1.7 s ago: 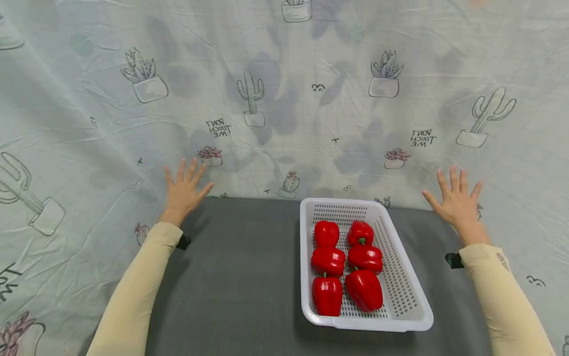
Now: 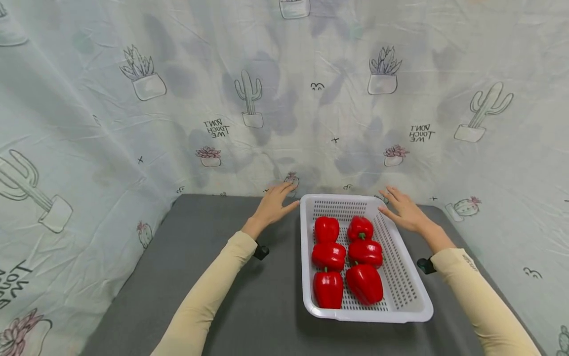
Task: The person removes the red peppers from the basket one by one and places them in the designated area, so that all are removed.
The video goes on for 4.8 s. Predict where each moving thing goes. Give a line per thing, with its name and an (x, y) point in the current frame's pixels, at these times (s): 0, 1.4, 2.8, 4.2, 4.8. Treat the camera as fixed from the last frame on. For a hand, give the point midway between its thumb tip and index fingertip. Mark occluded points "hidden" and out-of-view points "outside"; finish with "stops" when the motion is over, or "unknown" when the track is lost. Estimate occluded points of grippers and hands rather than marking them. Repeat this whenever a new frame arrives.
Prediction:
red bell pepper: (326, 229) (326, 229) (329, 227) (313, 206) (294, 205)
left hand: (295, 194) (328, 220) (326, 224) (308, 205) (290, 204)

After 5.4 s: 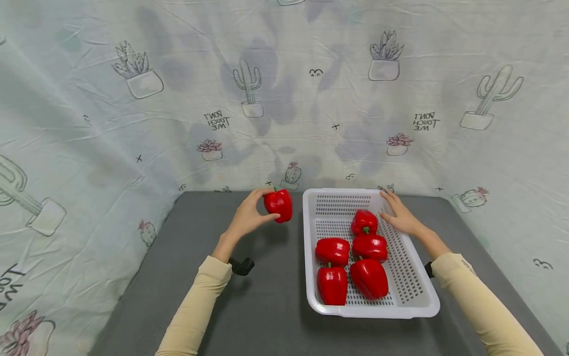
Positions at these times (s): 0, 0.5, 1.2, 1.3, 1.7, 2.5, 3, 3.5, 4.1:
red bell pepper: (278, 206) (265, 206) (250, 212) (248, 214) (239, 217) (230, 219) (234, 216) (233, 216) (232, 211)
left hand: (273, 203) (260, 205) (244, 211) (241, 213) (233, 216) (224, 216) (225, 213) (226, 212) (234, 202)

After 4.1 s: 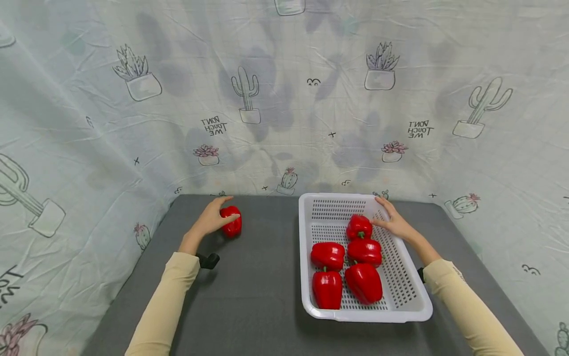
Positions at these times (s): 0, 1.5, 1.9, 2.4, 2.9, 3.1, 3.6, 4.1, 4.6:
left hand: (231, 207) (295, 200) (308, 201) (328, 203) (347, 208) (351, 211) (356, 217) (354, 219) (358, 225)

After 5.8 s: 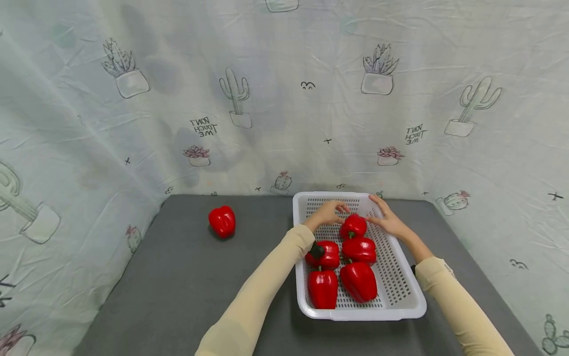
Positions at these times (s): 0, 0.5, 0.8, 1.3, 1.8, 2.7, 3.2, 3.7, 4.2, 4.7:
red bell pepper: (353, 226) (354, 226) (355, 227) (352, 223) (348, 221) (344, 217) (340, 214) (330, 208) (320, 201) (306, 194)
left hand: (346, 219) (355, 225) (357, 228) (353, 222) (349, 220) (344, 216) (338, 214) (328, 208) (317, 203) (301, 198)

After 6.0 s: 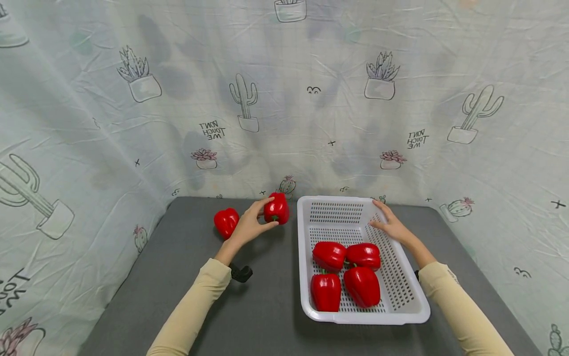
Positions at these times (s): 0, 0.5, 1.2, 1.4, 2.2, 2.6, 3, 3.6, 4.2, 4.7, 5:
red bell pepper: (276, 209) (266, 214) (256, 219) stops
left hand: (272, 212) (263, 218) (253, 223) (252, 225) (251, 224) (254, 220) (263, 217) (288, 212) (315, 217) (335, 230) (341, 239)

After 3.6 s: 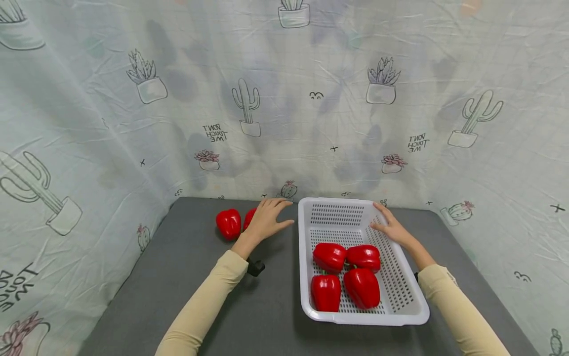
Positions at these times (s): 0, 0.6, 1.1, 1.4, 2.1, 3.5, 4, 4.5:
red bell pepper: (329, 257) (329, 257) (329, 257) (329, 257) (329, 257) (331, 253) (333, 246) (330, 234)
left hand: (290, 213) (315, 218) (336, 231) (342, 239) (341, 252) (340, 255) (341, 248) (336, 236)

